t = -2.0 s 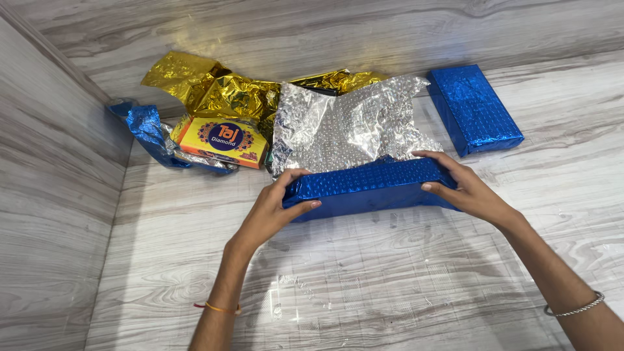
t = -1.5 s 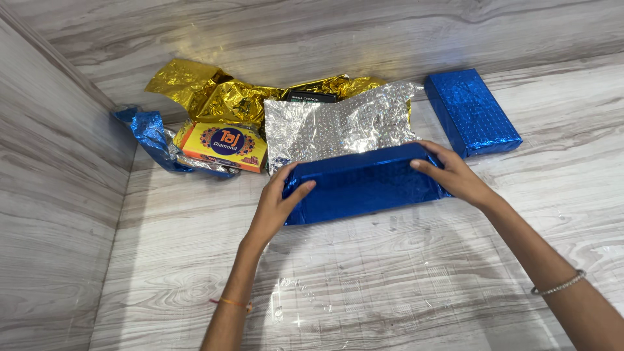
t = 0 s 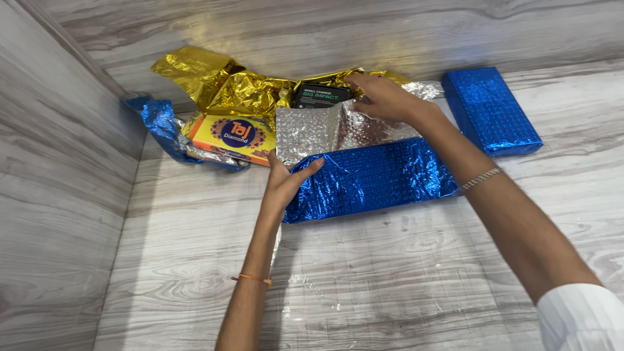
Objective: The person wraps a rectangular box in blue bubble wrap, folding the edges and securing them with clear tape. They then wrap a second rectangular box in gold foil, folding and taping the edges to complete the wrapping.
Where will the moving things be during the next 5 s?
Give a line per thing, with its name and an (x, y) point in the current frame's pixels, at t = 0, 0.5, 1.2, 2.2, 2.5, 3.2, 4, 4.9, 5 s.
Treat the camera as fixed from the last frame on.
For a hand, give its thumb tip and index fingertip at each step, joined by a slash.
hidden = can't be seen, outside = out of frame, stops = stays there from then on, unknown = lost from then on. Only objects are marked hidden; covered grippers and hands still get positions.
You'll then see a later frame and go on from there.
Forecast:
long box wrapped in blue foil: (371, 179) (377, 180) (375, 183) (370, 183) (369, 181) (366, 183) (367, 185) (379, 221) (372, 217)
left hand: (324, 161)/(271, 147) (320, 167)/(270, 152) (311, 179)/(264, 153) (249, 160)/(237, 146) (346, 225)/(335, 175) (333, 216)/(343, 188) (333, 216)/(344, 189) (349, 270)/(344, 234) (340, 266)/(336, 231)
right hand: (350, 109)/(344, 76) (353, 109)/(354, 102) (379, 202)/(369, 188) (368, 217)/(365, 190) (368, 219)/(366, 193) (402, 151)/(418, 122) (398, 222)/(369, 152) (418, 261)/(375, 183) (413, 256)/(368, 178)

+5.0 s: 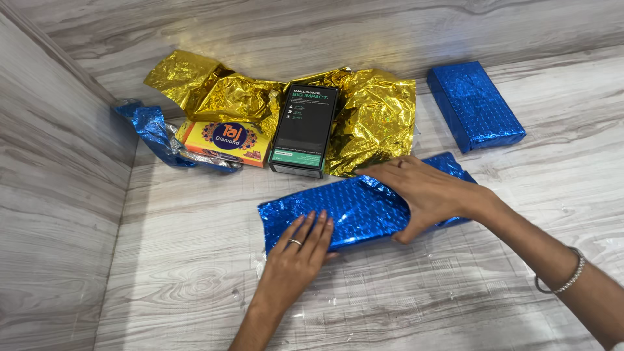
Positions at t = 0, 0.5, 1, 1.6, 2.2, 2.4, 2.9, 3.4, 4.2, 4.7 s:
long box wrapped in blue foil: (364, 206) (306, 208) (339, 194) stops
left hand: (335, 255)/(330, 220) (284, 250)/(274, 219) (324, 233)/(317, 205) (323, 234)/(315, 206) (326, 236)/(318, 207) (326, 235)/(318, 207) (326, 236)/(317, 207) (325, 235)/(317, 208) (325, 234)/(316, 206) (324, 238)/(311, 207)
right hand: (405, 240)/(358, 167) (344, 225)/(305, 179) (382, 217)/(366, 182) (405, 269)/(403, 252) (406, 270)/(407, 259) (402, 267)/(405, 255) (435, 242)/(435, 222) (456, 240)/(459, 220) (439, 227)/(441, 222) (457, 225)/(454, 219)

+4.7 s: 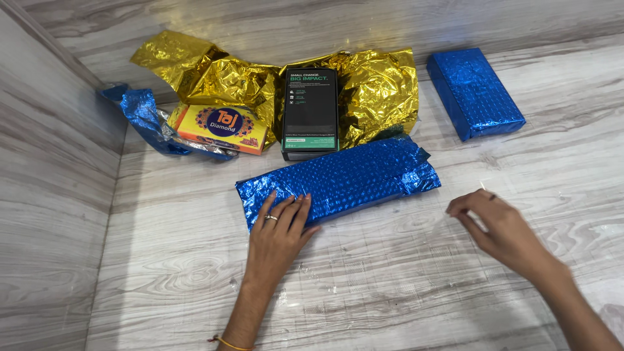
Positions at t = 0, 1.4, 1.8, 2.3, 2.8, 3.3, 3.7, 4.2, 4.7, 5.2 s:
strip of clear tape: (451, 212) (310, 211) (311, 205) stops
left hand: (319, 230)/(306, 198) (312, 230)/(297, 196) (315, 237)/(303, 204) (310, 229)/(309, 215) (310, 231)/(308, 215) (310, 232)/(308, 215) (310, 232)/(308, 215) (310, 230)/(307, 214) (309, 230)/(307, 214) (312, 236)/(311, 221)
right hand: (454, 216)/(451, 210) (311, 203)/(309, 173) (349, 182)/(353, 174) (409, 254)/(406, 241) (410, 252)/(399, 244) (413, 253)/(398, 244) (414, 254)/(398, 245) (351, 262)/(354, 251) (344, 261)/(350, 258) (360, 243)/(356, 233)

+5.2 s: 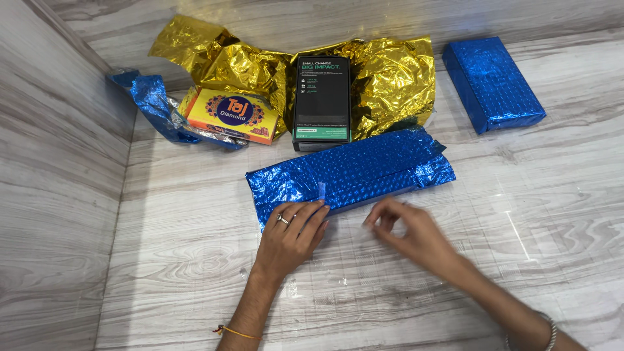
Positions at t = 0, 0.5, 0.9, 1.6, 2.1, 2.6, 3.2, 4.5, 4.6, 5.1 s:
long box wrapped in blue foil: (349, 173) (350, 174) (355, 172) (354, 172) (352, 173) (350, 176) (354, 175) (385, 190) (364, 195) (334, 206)
strip of clear tape: (322, 190) (322, 190) (322, 190) (322, 190) (322, 190) (322, 190) (322, 190) (363, 172) (343, 184) (302, 191)
strip of clear tape: (371, 223) (397, 168) (397, 169) (403, 168) (403, 173) (403, 174) (403, 174) hidden hidden hidden
left hand: (324, 223)/(324, 208) (326, 222)/(326, 202) (396, 246)/(382, 183) (413, 232)/(398, 163) (414, 247)/(419, 183) (426, 263)/(421, 194) (370, 256)/(339, 222) (332, 257)/(308, 240) (316, 264)/(293, 251) (351, 293)/(333, 274)
right hand: (373, 232)/(369, 222) (427, 194)/(422, 171) (426, 202)/(422, 180) (444, 201)/(441, 191) (463, 195)/(458, 188) (468, 195)/(464, 186) (345, 228)/(328, 190) (418, 248)/(445, 164) (396, 254)/(428, 173) (344, 247)/(366, 176)

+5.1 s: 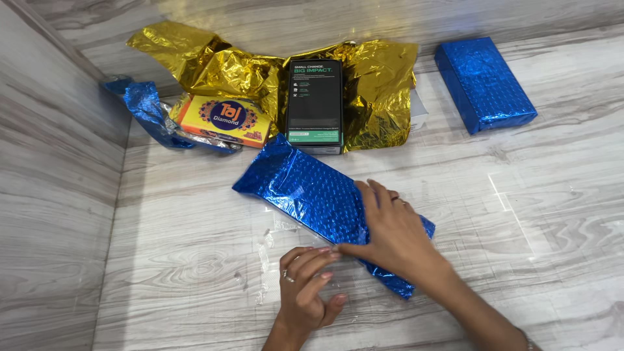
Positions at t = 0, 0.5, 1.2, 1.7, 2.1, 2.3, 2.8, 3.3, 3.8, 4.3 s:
left hand: (347, 293)/(328, 274) (370, 287)/(360, 241) (382, 306)/(371, 255) (384, 307)/(372, 250) (384, 309)/(376, 252) (384, 305)/(373, 250) (385, 301)/(373, 250) (377, 275)/(377, 251) (385, 280)/(379, 249) (389, 281)/(379, 246)
right hand: (339, 248)/(360, 177) (410, 242)/(396, 224) (388, 292)/(388, 258) (392, 306)/(401, 274) (386, 284)/(384, 267) (401, 290)/(397, 280) (387, 281)/(386, 265) (395, 254)/(395, 244) (390, 244)/(391, 236) (399, 224)/(403, 202)

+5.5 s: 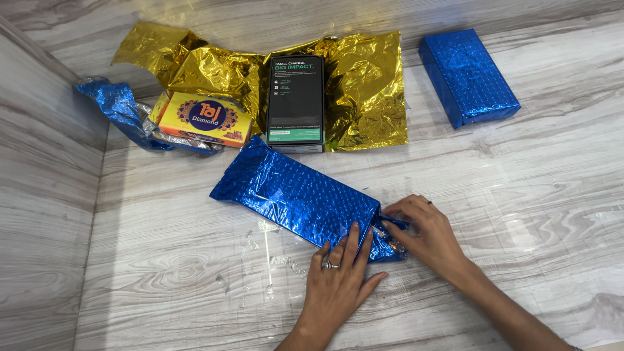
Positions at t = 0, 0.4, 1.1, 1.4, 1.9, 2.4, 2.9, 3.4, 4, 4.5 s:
long box wrapped in blue foil: (304, 198) (303, 198) (302, 199) (301, 200) (302, 201) (302, 199) (302, 201) (299, 201) (290, 197) (284, 198)
left hand: (386, 277)/(368, 235) (386, 276)/(367, 235) (387, 276)/(365, 235) (387, 276)/(367, 233) (389, 282)/(364, 239) (381, 271)/(364, 239) (374, 264)/(362, 245) (377, 272)/(359, 245) (347, 262)/(347, 246) (355, 259)/(345, 252)
right hand: (388, 226)/(385, 214) (381, 238)/(378, 220) (379, 248)/(374, 213) (379, 247)/(373, 212) (393, 231)/(383, 202) (386, 223)/(386, 214) (406, 239)/(382, 229) (394, 239)/(379, 231) (382, 247)/(365, 220) (362, 238)/(354, 231)

